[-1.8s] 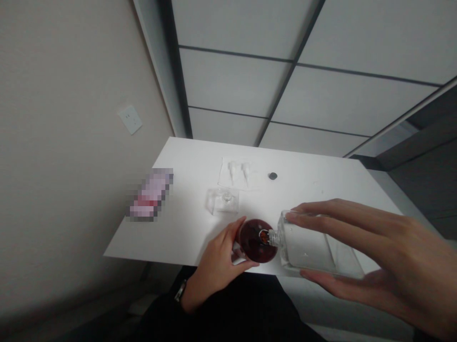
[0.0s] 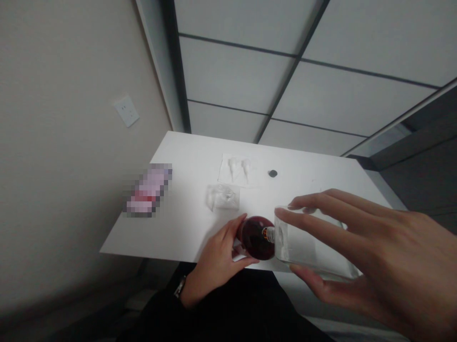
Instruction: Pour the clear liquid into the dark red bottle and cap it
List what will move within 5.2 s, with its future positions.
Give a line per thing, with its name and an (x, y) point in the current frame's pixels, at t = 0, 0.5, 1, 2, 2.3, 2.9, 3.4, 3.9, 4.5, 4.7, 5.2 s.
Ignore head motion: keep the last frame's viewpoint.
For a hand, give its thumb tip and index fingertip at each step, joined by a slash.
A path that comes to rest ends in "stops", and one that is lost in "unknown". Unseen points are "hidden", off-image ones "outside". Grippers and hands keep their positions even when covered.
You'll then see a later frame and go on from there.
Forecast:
clear square bottle: (311, 245) (306, 246) (301, 246) (285, 244) (281, 244) (273, 243) (267, 242) (269, 243) (325, 250) (300, 225) (252, 201)
dark red bottle: (256, 237) (256, 238) (256, 238) (256, 238) (257, 238) (257, 239) (257, 239) (257, 238) (251, 234) (249, 233) (246, 231)
left hand: (257, 260)/(248, 216) (258, 259)/(249, 216) (257, 259)/(250, 217) (257, 258)/(250, 217) (258, 259)/(249, 217) (259, 259)/(249, 216) (259, 259)/(249, 216) (260, 260)/(250, 217) (253, 259)/(247, 217) (249, 255)/(244, 217) (248, 255)/(242, 217)
right hand: (302, 245)/(276, 214) (299, 245)/(275, 218) (288, 244)/(274, 219) (285, 246)/(272, 223) (281, 244)/(270, 223) (259, 253)/(262, 220) (257, 253)/(259, 225) (261, 253)/(263, 229) (302, 256)/(298, 217) (298, 229)/(297, 195) (254, 213)/(260, 189)

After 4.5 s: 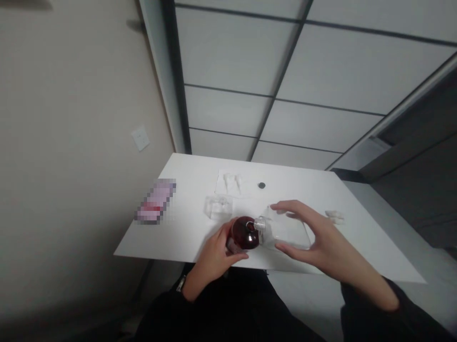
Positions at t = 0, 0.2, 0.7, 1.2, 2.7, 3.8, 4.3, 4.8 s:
clear square bottle: (284, 229) (275, 220) (242, 206) (238, 209) stops
dark red bottle: (243, 236) (242, 235) (239, 234) (239, 234) (276, 218) (289, 237) (281, 238) (279, 235)
clear square bottle: (218, 206) (218, 206) (218, 206) (218, 206) (218, 206) (235, 240) (244, 238) (244, 238)
left hand: (245, 257)/(239, 220) (243, 254)/(237, 221) (241, 255)/(236, 221) (241, 255)/(236, 221) (273, 238)/(265, 210) (232, 255)/(229, 228) (242, 255)/(237, 227) (242, 254)/(238, 227)
right hand: (274, 239)/(270, 211) (277, 225)/(276, 199) (245, 217)/(250, 198) (263, 204)/(256, 194) (275, 193)/(274, 188) (277, 244)/(291, 223) (274, 248)/(280, 221) (277, 240)/(275, 216)

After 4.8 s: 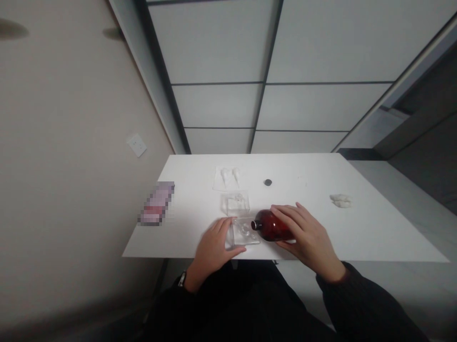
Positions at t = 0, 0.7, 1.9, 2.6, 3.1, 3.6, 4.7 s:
right hand: (274, 231)/(268, 207) (278, 228)/(266, 207) (281, 224)/(266, 209) (281, 223)/(267, 208) (284, 223)/(268, 208) stops

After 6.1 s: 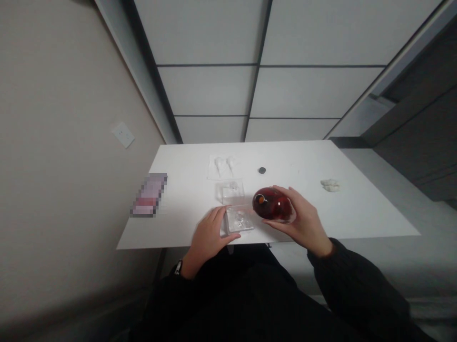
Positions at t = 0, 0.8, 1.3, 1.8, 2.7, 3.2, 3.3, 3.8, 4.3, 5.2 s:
clear square bottle: (230, 191) (230, 191) (230, 191) (230, 191) (241, 201) stops
dark red bottle: (273, 205) (290, 205) (290, 205) (288, 205) (274, 191) (269, 190) (268, 189) stops
clear square bottle: (238, 219) (214, 219) (208, 209) (213, 195) (223, 200) stops
left hand: (237, 234)/(230, 209) (209, 232)/(210, 225) (202, 216)/(197, 197) (218, 205)/(217, 173) (235, 215)/(225, 174) stops
right hand: (262, 218)/(271, 188) (278, 210)/(297, 191) (279, 208)/(296, 191) (277, 209)/(294, 191) (267, 199)/(274, 176) (269, 194)/(259, 177) (269, 194)/(259, 177) (270, 191)/(259, 178) stops

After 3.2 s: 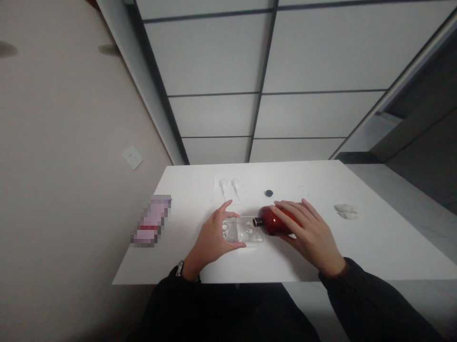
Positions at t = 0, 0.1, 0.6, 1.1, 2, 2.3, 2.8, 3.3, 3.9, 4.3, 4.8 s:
right hand: (280, 224)/(268, 207) (279, 224)/(268, 207) (281, 221)/(268, 208) (281, 221)/(266, 207) (281, 220)/(266, 206) (283, 219)/(266, 205) (284, 217)/(264, 203) stops

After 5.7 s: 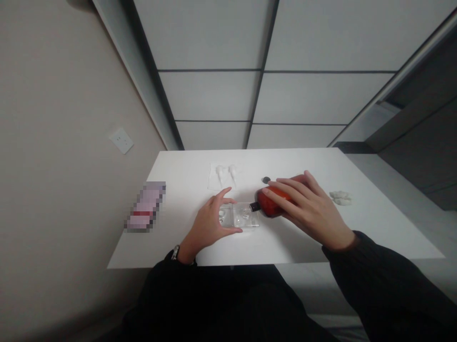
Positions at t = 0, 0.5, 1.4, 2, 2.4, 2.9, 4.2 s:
dark red bottle: (281, 199) (280, 198) (279, 197) (279, 197) (279, 196) (278, 195) (267, 195)
left hand: (240, 231)/(232, 189) (240, 231)/(232, 189) (223, 227)/(215, 186) (203, 201)/(206, 196) (203, 200)/(207, 196) stops
right hand: (283, 201)/(264, 189) (282, 201)/(261, 189) (284, 199)/(261, 190) (286, 197)/(260, 190) (283, 198)/(258, 190) (283, 197)/(258, 190) (269, 195)/(246, 197)

